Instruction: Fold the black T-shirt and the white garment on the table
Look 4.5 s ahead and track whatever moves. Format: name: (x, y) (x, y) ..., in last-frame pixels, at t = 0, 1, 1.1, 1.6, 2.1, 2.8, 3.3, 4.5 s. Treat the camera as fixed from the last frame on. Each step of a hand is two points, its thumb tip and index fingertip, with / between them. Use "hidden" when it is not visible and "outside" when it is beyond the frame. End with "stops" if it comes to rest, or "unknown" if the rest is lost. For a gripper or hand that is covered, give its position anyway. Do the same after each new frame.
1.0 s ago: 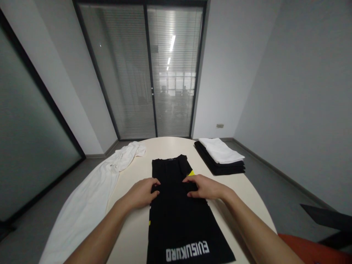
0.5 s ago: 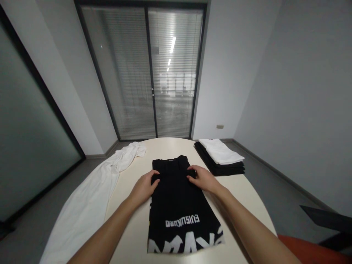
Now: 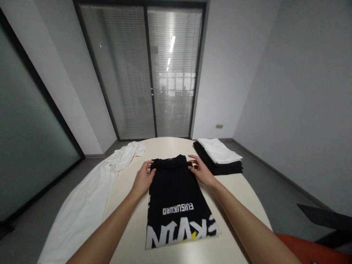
black printed T-shirt: (177, 200) (176, 200) (176, 200) (175, 201) (174, 188) stops
left hand: (155, 169)/(154, 164) (152, 172)/(150, 160) (151, 172)/(147, 161) (150, 176)/(155, 171) unknown
right hand: (189, 168)/(188, 157) (187, 171)/(190, 172) (187, 171)/(190, 173) (184, 171)/(181, 165) (184, 159)/(181, 153) (185, 158)/(185, 153) (188, 169)/(192, 174) (196, 190)/(191, 173)

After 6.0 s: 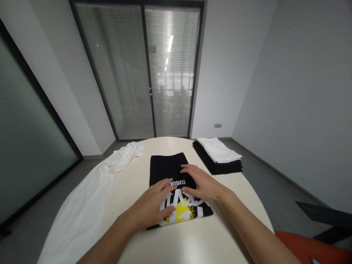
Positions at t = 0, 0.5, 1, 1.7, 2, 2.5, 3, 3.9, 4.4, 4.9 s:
left hand: (172, 208)/(176, 188) (170, 195)/(170, 179) (163, 172)/(160, 164) (161, 173)/(159, 164) (161, 171)/(158, 164) (160, 171)/(156, 162) (165, 172)/(163, 162) (205, 237)/(213, 215) (160, 167)/(160, 162) (157, 163)/(158, 157)
right hand: (184, 191)/(180, 172) (180, 184)/(179, 172) (180, 181)/(181, 170) (171, 164)/(174, 156) (172, 166)/(175, 157) (175, 163)/(176, 156) (176, 161)/(175, 154) (180, 161)/(179, 156) (182, 158)/(179, 154) (183, 159)/(181, 152)

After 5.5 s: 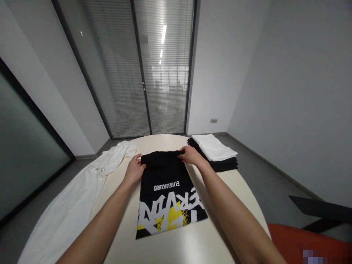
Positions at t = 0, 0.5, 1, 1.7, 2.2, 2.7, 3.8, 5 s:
black printed T-shirt: (167, 191) (166, 182) (165, 179) (167, 186) (168, 186) (167, 186) (165, 188) (162, 185)
left hand: (147, 165)/(145, 155) (148, 158)/(149, 154) (148, 157)/(149, 155) (147, 198)/(148, 195) (149, 206)/(154, 198) (139, 179)/(143, 170) (139, 175)/(141, 171) (168, 195)/(171, 195)
right hand: (179, 157)/(179, 155) (176, 150)/(178, 146) (181, 159)/(181, 153) (189, 187)/(188, 182) (192, 178)/(186, 162) (187, 173)/(184, 160) (191, 177)/(188, 170) (192, 179)/(188, 179)

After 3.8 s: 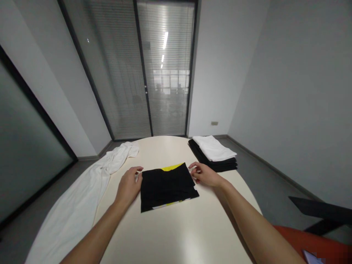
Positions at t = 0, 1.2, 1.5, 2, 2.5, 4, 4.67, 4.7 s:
black printed T-shirt: (167, 186) (164, 184) (164, 185) (165, 185) (165, 185) (172, 180) (168, 180) (168, 180)
left hand: (142, 173)/(144, 170) (170, 192)/(173, 193) (165, 186)/(166, 186) (163, 179)/(163, 182) (163, 181)/(164, 183) (152, 189)/(153, 178) (146, 186)/(148, 184) (146, 187)/(148, 184)
right hand: (192, 176)/(189, 170) (193, 178)/(189, 179) (188, 178)/(188, 179) (189, 182)/(192, 182) (188, 178)/(190, 175) (194, 165)/(188, 162) (179, 198)/(173, 185) (179, 198)/(173, 186)

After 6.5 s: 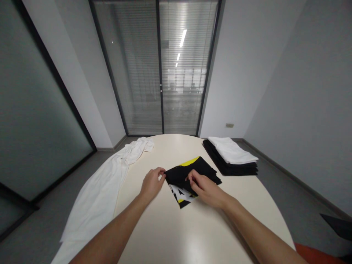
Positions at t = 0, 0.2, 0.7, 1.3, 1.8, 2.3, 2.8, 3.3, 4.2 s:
black printed T-shirt: (191, 179) (190, 179) (191, 179) (191, 178) (188, 181) (188, 181) (187, 182) (192, 186) (195, 188)
left hand: (164, 175)/(165, 172) (164, 175)/(165, 171) (163, 174)/(165, 173) (178, 192)/(184, 177) (182, 203)/(189, 190) (182, 204)/(189, 191) (175, 181)/(176, 171) (175, 180)/(176, 183) (184, 194)/(190, 180)
right hand: (191, 181)/(192, 183) (197, 170)/(198, 175) (192, 182)/(193, 184) (194, 180)/(189, 178) (201, 180)/(197, 168) (192, 166)/(191, 157) (193, 166)/(193, 160) (207, 172)/(215, 185) (195, 177)/(194, 167)

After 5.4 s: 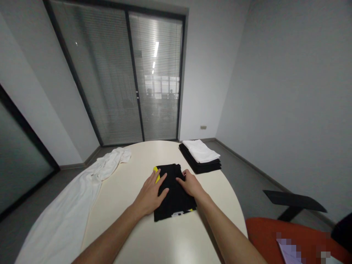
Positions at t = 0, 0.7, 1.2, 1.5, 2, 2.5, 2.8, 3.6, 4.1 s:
black printed T-shirt: (173, 191) (187, 172) (198, 137) (199, 145) (201, 148) stops
unfolded white garment: (75, 202) (75, 202) (75, 202) (75, 202) (75, 202) (75, 202) (75, 202) (71, 204) (98, 214)
left hand: (168, 191)/(167, 176) (164, 186)/(162, 176) (163, 188)/(162, 177) (163, 188)/(162, 177) (163, 189)/(163, 177) (163, 189)/(163, 177) (164, 187)/(163, 177) (114, 176)/(106, 176) (150, 190)/(146, 184)
right hand: (178, 179)/(182, 177) (185, 158)/(188, 155) (196, 127)/(200, 127) (198, 136)/(201, 139) (202, 142)/(202, 141) (188, 144)/(192, 140) (192, 142)/(196, 140) (179, 167)/(177, 165) (173, 171)/(171, 170)

